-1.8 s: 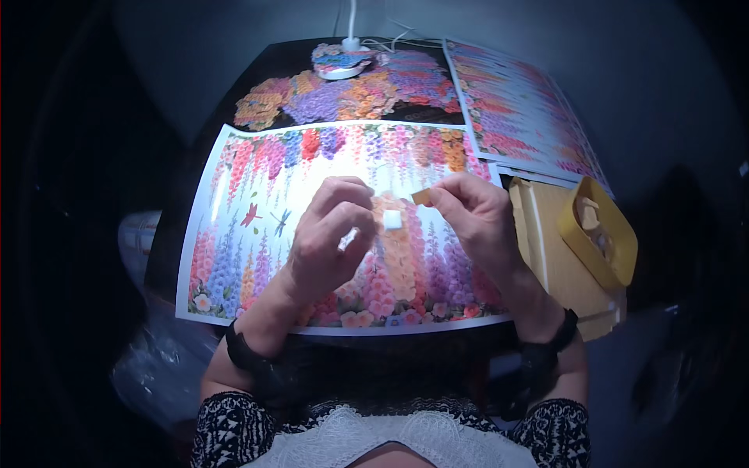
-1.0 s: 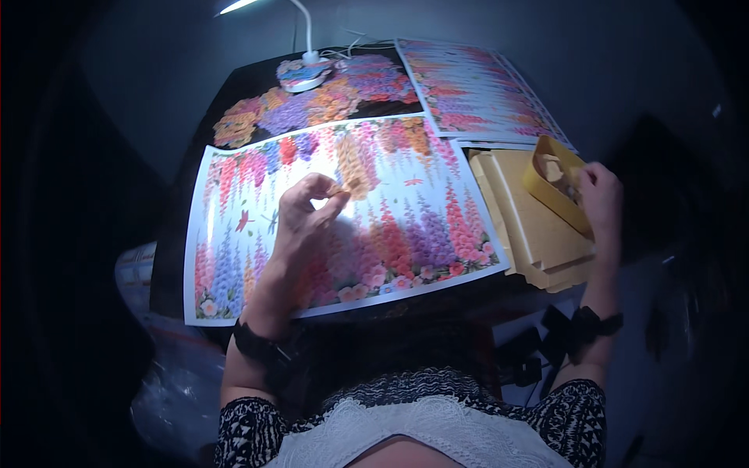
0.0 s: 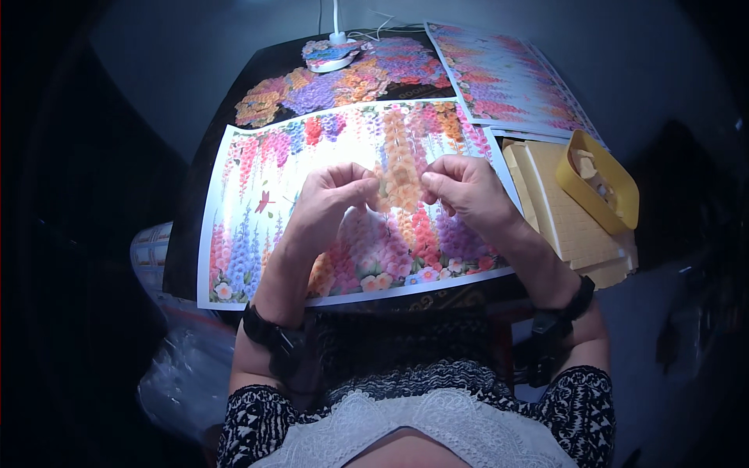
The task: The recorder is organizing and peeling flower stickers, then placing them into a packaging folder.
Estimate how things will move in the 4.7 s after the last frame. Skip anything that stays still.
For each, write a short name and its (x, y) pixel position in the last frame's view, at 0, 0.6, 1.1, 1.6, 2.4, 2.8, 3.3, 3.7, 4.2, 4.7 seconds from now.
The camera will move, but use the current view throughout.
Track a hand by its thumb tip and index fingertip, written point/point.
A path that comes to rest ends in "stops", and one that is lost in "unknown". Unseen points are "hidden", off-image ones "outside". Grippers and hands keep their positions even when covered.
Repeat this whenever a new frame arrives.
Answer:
orange flower spike sticker: (399, 164) (340, 143) (233, 225) (259, 234) (313, 251) (314, 253) (300, 251) (287, 251) (309, 259) (302, 257)
left hand: (375, 180)/(376, 186) (321, 154)/(320, 164) (212, 229)/(225, 236) (232, 232)/(237, 241) (269, 242)/(279, 251) (273, 246)/(282, 256) (267, 242)/(269, 251) (258, 250)/(258, 259) (279, 253)/(279, 264) (269, 245)/(272, 254)
right hand: (425, 178)/(421, 185) (400, 288)/(400, 281) (395, 279)/(401, 279) (392, 280)/(396, 276) (337, 227)/(336, 242) (331, 226)/(332, 237) (329, 198)/(328, 211) (339, 186)/(336, 199) (342, 197)/(338, 204) (340, 197)/(338, 206)

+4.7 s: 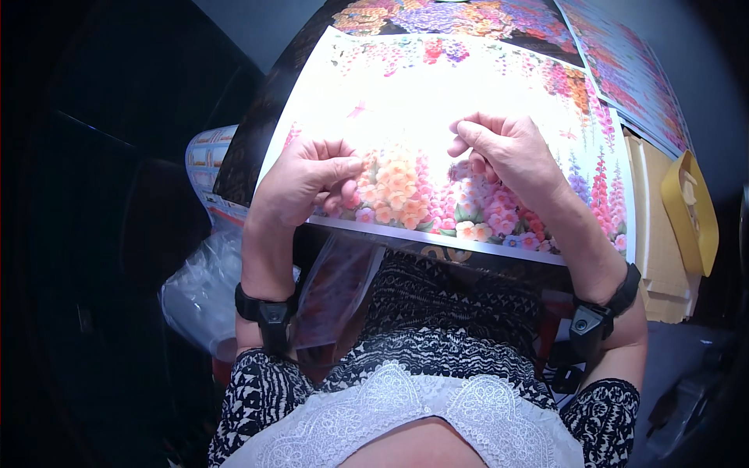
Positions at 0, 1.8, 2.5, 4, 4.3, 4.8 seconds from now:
orange flower spike sticker: (396, 181) (417, 185) (408, 186) (432, 172) (439, 159) (432, 173)
left hand: (359, 157)/(359, 169) (352, 160)/(356, 174) (383, 174)/(374, 186) (339, 154)/(348, 170) (328, 157)/(341, 172) (329, 154)/(342, 170)
right hand: (458, 125)/(450, 135) (452, 143)/(448, 152) (455, 134)/(449, 143) (466, 128)/(466, 138) (473, 122)/(472, 131) (461, 132)/(463, 144)

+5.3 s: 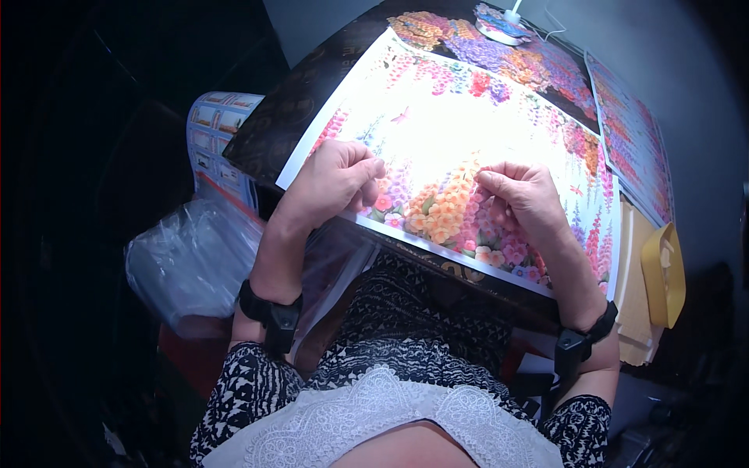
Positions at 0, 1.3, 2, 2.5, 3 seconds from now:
left hand: (379, 161)/(383, 176) (380, 169)/(383, 183) (264, 107)/(285, 115) (341, 144)/(355, 141) (422, 243)/(449, 196)
right hand: (483, 174)/(481, 185) (476, 177)/(472, 184) (476, 178)/(469, 183) (474, 177)/(468, 179) (476, 175)/(468, 173)

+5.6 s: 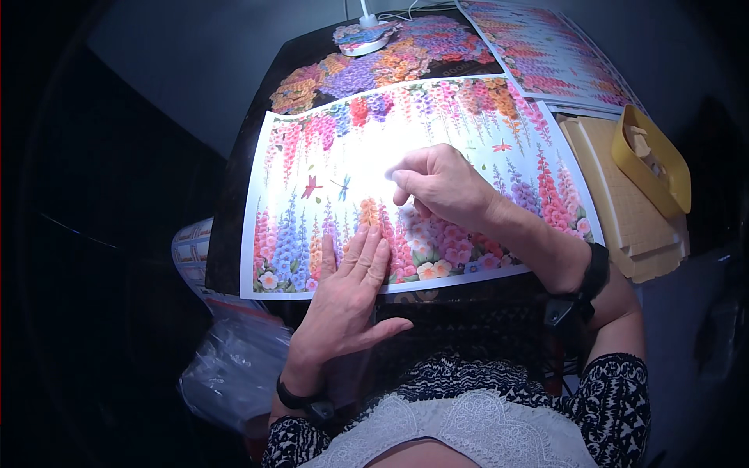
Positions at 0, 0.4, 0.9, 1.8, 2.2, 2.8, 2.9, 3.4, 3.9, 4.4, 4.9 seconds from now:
right hand: (399, 175)/(389, 185) (397, 172)/(386, 173) (482, 170)/(464, 173) (568, 222)/(548, 216) (563, 225)/(545, 221) (562, 223)/(544, 218) (564, 231)/(549, 221) (570, 231)/(564, 214) (563, 238)/(558, 214) (565, 228)/(559, 206) (565, 214)/(556, 192)

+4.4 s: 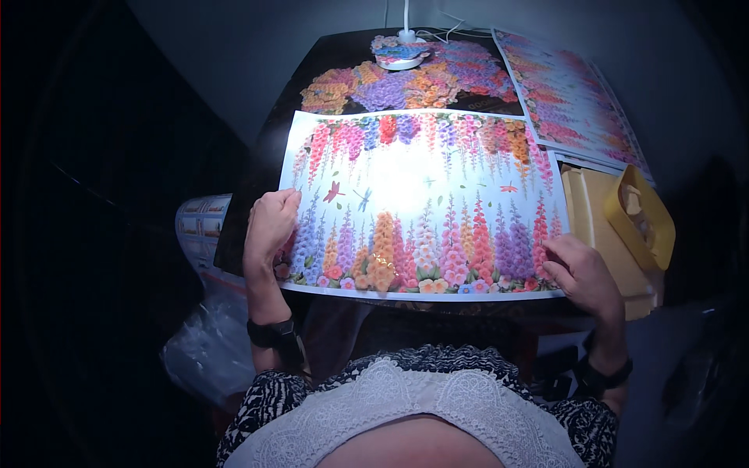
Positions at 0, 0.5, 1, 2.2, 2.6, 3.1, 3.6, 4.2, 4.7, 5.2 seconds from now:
left hand: (295, 193)/(292, 205) (293, 194)/(290, 209) (295, 198)/(291, 204) (302, 199)/(301, 203) (300, 202)/(299, 199) (300, 208)/(297, 199) (303, 207)/(300, 197) (305, 206)/(302, 198) (305, 210)/(301, 203) (298, 203)/(300, 201)
right hand: (549, 266)/(548, 246) (552, 254)/(548, 234) (553, 248)/(546, 232) (487, 242)/(483, 224) (446, 246)/(444, 231) (432, 270)/(437, 241) (429, 274)/(429, 243) (418, 235)/(416, 229) (424, 136)/(430, 141) (450, 111)/(457, 121)

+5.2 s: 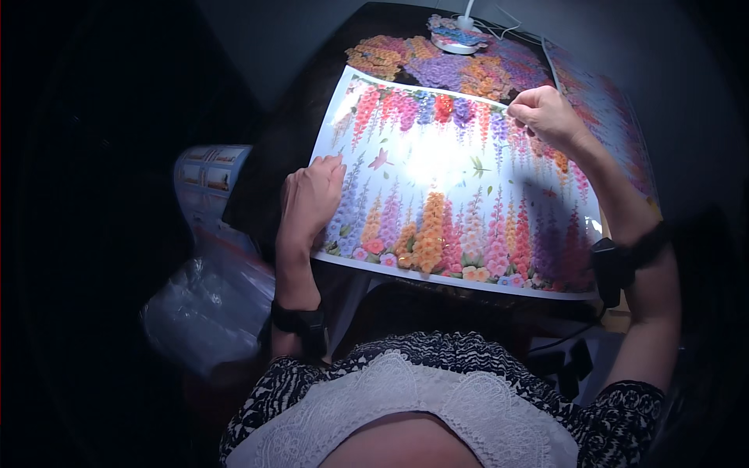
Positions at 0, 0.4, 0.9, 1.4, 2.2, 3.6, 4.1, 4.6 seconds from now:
blue and pink flower sticker: hidden hidden hidden (468, 32) (459, 40) (474, 36) (463, 35) (453, 34)
left hand: (339, 166)/(337, 164) (328, 161)/(326, 158) (326, 167)/(324, 159) (325, 169)/(327, 162) (326, 183)/(328, 169) (326, 186)/(327, 168) (335, 187)/(332, 166) (333, 195)/(332, 172)
right hand: (513, 109)/(515, 120) (523, 111)/(523, 123) (543, 97)/(544, 110) (550, 22)/(552, 33) (485, 56)/(478, 46) (485, 38)/(491, 41) (499, 39)/(505, 38) (467, 44)/(474, 40)

